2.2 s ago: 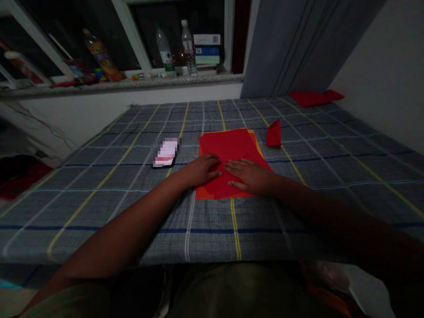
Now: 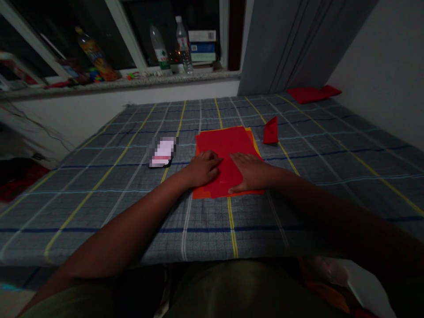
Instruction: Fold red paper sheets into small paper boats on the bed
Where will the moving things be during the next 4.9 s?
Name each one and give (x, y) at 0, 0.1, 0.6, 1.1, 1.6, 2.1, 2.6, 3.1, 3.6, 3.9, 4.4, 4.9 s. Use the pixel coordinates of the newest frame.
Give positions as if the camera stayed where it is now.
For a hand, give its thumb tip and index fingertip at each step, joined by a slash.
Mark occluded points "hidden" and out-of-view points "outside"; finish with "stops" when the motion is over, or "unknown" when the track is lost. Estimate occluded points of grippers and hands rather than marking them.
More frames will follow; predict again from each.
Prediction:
left hand: (218, 170)/(222, 161) (218, 170)/(222, 161) (219, 169)/(222, 160) (220, 165)/(221, 161) (220, 164)/(221, 161) (221, 162)/(225, 158) (192, 142)/(197, 136) (224, 172)/(222, 173) (216, 165)/(220, 160) (214, 164)/(219, 160) (218, 167)/(221, 164) (226, 175)/(225, 155)
right hand: (228, 193)/(226, 158) (230, 196)/(226, 158) (232, 164)/(232, 150) (243, 149)/(245, 145) (248, 149)/(252, 145) (243, 155)/(245, 154) (234, 169)/(231, 168) (233, 167)/(229, 167) (235, 167)/(223, 162) (230, 177)/(223, 162) (237, 169)/(226, 160) (239, 165)/(229, 160)

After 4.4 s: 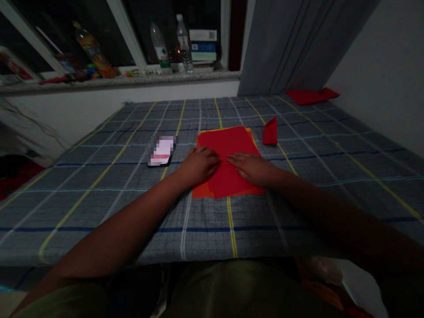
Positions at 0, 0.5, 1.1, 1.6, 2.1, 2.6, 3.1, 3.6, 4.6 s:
left hand: (218, 167)/(221, 164) (225, 176)/(224, 155) (221, 176)/(220, 151) (215, 162)/(220, 159) (206, 157)/(214, 156) (209, 161)/(218, 160) (219, 174)/(224, 163) (209, 163)/(212, 159) (203, 162)/(211, 159)

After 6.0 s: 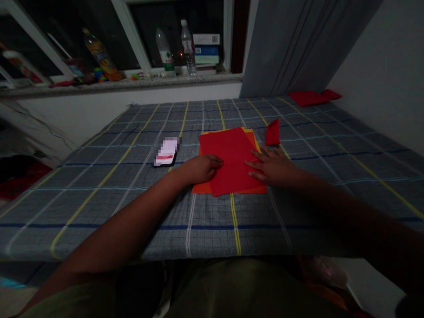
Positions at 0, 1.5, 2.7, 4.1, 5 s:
left hand: (214, 170)/(223, 165) (210, 166)/(209, 161) (208, 164)/(208, 160) (208, 162)/(207, 162) (205, 161)/(209, 160)
right hand: (250, 173)/(246, 163) (236, 165)/(235, 161) (250, 158)/(245, 156) (256, 157)/(252, 158) (254, 160)/(249, 160)

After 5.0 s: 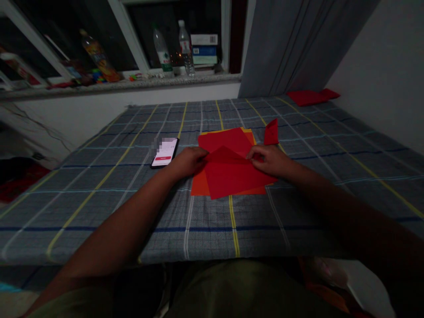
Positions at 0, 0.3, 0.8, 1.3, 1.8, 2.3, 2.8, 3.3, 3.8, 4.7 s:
folded red paper sheet: (225, 157) (226, 158) (225, 162) (224, 168) (224, 165) (223, 160) (222, 158) (223, 159) (224, 159) (225, 146)
left hand: (203, 162)/(208, 161) (203, 160)/(209, 160) (201, 161)/(209, 159) (204, 165)/(209, 164) (207, 162)/(208, 164) (202, 157)/(207, 157) (201, 155)/(203, 140) (201, 156)/(206, 153) (202, 158)/(207, 157) (200, 150)/(203, 149)
right hand: (253, 161)/(248, 161) (251, 163)/(246, 165) (254, 170)/(249, 174) (248, 168)/(242, 169) (246, 162)/(245, 166) (244, 162)/(245, 165) (245, 155)/(242, 154) (246, 156)/(242, 149) (247, 157)/(245, 159) (247, 154)/(244, 153)

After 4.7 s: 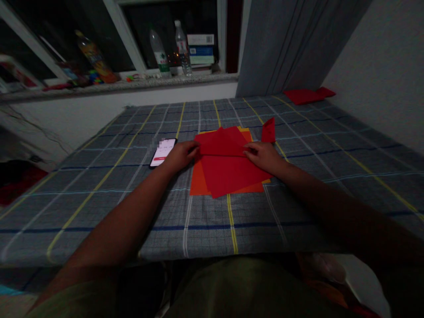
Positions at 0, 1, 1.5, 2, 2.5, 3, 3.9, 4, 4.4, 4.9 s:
left hand: (199, 150)/(201, 148) (205, 148)/(202, 147) (204, 154)/(203, 153) (204, 159)/(206, 158) (202, 159)/(203, 159) (204, 157)/(206, 153) (203, 156)/(204, 155) (203, 156)/(204, 154) (202, 157)/(207, 152) (201, 155)/(203, 155)
right hand: (244, 153)/(241, 152) (246, 147)/(246, 144) (245, 153)/(246, 148) (249, 158)/(246, 157) (248, 158)/(250, 156) (248, 156)/(245, 152) (249, 155)/(248, 151) (249, 156)/(247, 151) (250, 156)/(244, 150) (248, 155)/(249, 154)

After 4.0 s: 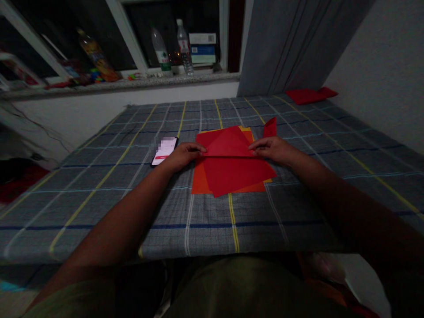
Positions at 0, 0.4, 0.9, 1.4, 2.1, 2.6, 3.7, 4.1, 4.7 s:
folded red paper sheet: (229, 146) (229, 147) (228, 146) (228, 147) (228, 149) (232, 148) (234, 158) stops
left hand: (204, 155)/(205, 153) (203, 156)/(208, 151) (203, 154)/(204, 154) (205, 158)/(203, 156) (206, 157)/(207, 155) (218, 164)/(216, 159) (236, 178)/(238, 142) (235, 172)/(234, 143) (233, 162)/(229, 138)
right hand: (250, 155)/(248, 150) (251, 155)/(245, 149) (250, 154)/(251, 153) (252, 154)/(253, 151) (249, 155)/(248, 153) (248, 150)/(249, 149) (239, 165)/(238, 141) (233, 162)/(233, 145) (239, 157)/(239, 155)

